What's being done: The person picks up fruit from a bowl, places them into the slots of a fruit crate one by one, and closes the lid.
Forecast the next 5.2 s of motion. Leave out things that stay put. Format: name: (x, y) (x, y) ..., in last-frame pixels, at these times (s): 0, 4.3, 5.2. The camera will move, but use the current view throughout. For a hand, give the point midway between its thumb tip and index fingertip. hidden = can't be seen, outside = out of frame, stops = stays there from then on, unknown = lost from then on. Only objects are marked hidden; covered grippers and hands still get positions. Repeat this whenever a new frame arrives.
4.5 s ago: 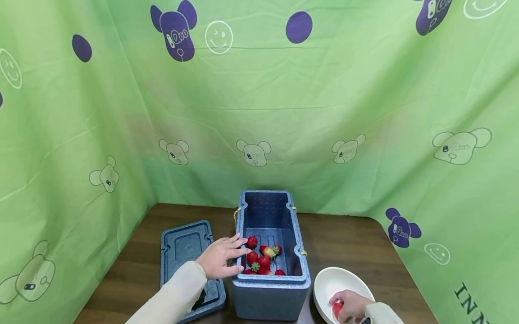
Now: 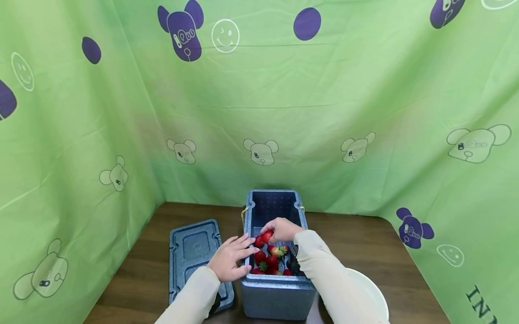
blue-gray foam crate lid: (200, 265) (178, 221) (240, 198)
left hand: (269, 257) (162, 248) (222, 223)
right hand: (279, 240) (222, 243) (291, 223)

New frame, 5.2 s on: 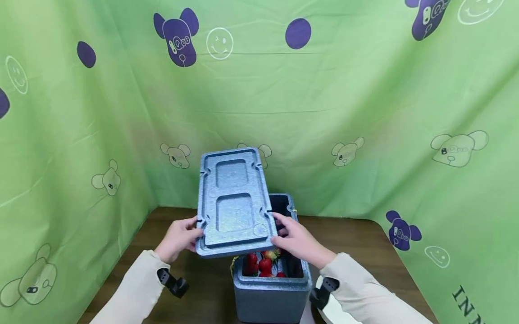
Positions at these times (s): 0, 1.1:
blue-gray foam crate lid: (234, 200) (282, 183)
left hand: (216, 225) (240, 205)
right hand: (284, 224) (324, 209)

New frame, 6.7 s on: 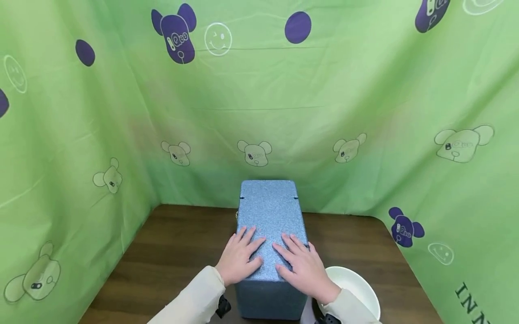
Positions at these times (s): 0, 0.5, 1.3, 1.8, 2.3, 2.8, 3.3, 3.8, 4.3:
left hand: (279, 246) (270, 223) (270, 226) (268, 226) (268, 224) (269, 215) stops
right hand: (289, 254) (300, 227) (296, 227) (296, 228) (296, 227) (297, 215) stops

